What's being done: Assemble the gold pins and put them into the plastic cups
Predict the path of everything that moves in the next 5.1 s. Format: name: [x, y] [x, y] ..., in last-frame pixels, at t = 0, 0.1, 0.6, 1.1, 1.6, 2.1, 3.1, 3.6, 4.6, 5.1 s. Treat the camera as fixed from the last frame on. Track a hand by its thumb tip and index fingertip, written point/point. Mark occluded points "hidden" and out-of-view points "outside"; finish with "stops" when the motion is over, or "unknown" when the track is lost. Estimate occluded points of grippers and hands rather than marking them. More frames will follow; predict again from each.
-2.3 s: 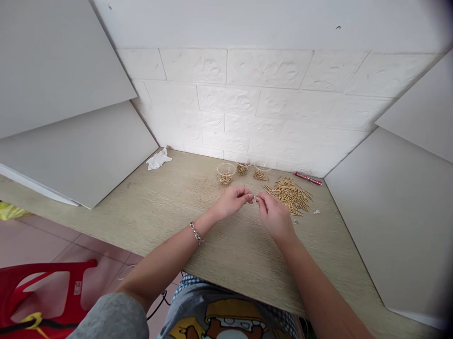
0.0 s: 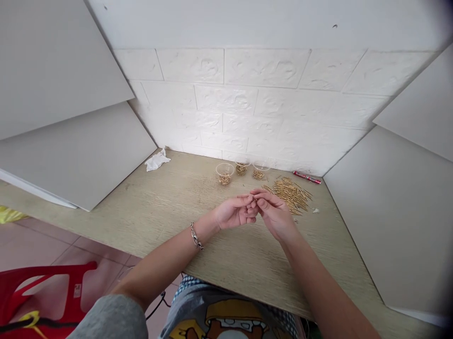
left hand: [253, 198]/[253, 206] [253, 200]/[252, 208] [255, 202]/[250, 210] [254, 195]/[252, 198] stops

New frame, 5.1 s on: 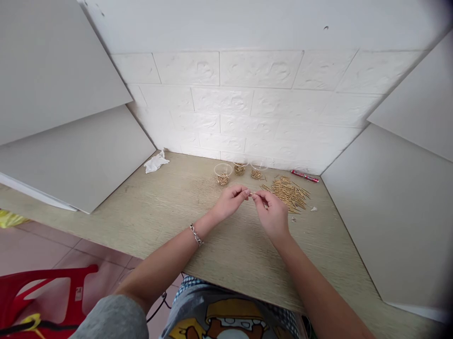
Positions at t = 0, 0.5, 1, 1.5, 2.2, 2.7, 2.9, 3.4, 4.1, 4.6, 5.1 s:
left hand: [251, 192]/[249, 199] [251, 192]/[249, 200] [245, 188]/[247, 195] [247, 192]/[247, 200] [247, 195]/[249, 199] [251, 202]/[254, 191] [248, 200]/[252, 190] [239, 182]/[242, 181] [244, 186]/[246, 187] [252, 194]/[251, 195] [252, 193]/[254, 198]
right hand: [256, 196]/[252, 197] [255, 196]/[252, 197] [258, 195]/[257, 198] [255, 198]/[255, 203] [254, 199]/[253, 203] [249, 198]/[248, 205] [249, 194]/[250, 204] [250, 168]/[253, 172] [247, 169]/[254, 172] [260, 184]/[260, 182] [252, 193]/[253, 185]

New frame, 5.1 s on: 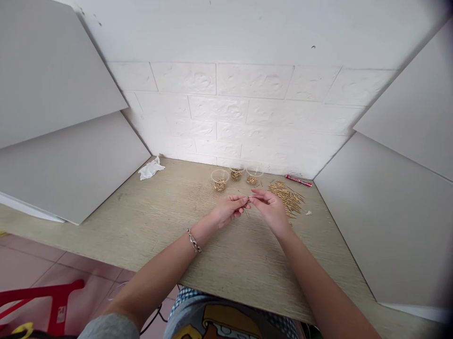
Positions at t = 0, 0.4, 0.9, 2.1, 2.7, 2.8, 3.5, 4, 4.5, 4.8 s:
small gold pin: [250, 197] [249, 199] [251, 199] [260, 194] [250, 197] stops
left hand: [250, 199]/[251, 204] [250, 199]/[251, 204] [245, 193]/[243, 201] [237, 187]/[236, 186] [244, 193]/[244, 191] [244, 193]/[245, 191] [247, 196]/[246, 192] [249, 196]/[246, 194] [251, 200]/[252, 201] [251, 199]/[252, 204]
right hand: [250, 199]/[250, 191] [249, 199]/[248, 197] [253, 198]/[256, 200] [263, 190]/[261, 200] [253, 198]/[252, 197] [252, 198]/[252, 197] [253, 199]/[249, 198] [253, 200]/[248, 199] [253, 200]/[248, 199] [252, 203]/[247, 203]

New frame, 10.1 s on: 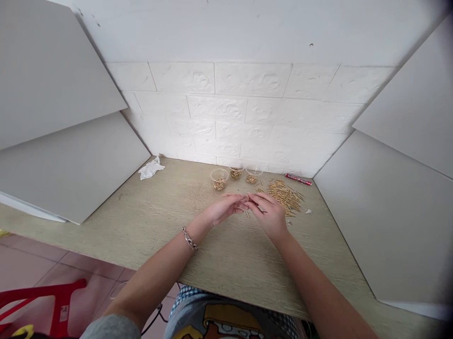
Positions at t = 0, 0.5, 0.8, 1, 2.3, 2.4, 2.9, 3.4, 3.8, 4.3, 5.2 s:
small gold pin: [248, 198] [249, 198] [247, 198] [246, 198] [259, 193] [259, 192] [252, 196] [248, 197] stops
left hand: [246, 197]/[250, 201] [247, 198]/[252, 201] [248, 200]/[252, 202] [248, 200]/[249, 203] [239, 202]/[240, 204] [238, 198]/[240, 201] [245, 197]/[242, 197] [248, 196]/[244, 197] [249, 197]/[247, 204] stops
right hand: [249, 202]/[245, 195] [250, 202]/[246, 194] [248, 204]/[244, 196] [248, 203]/[242, 198] [255, 196]/[259, 209] [257, 195]/[263, 208] [252, 197]/[250, 197] stops

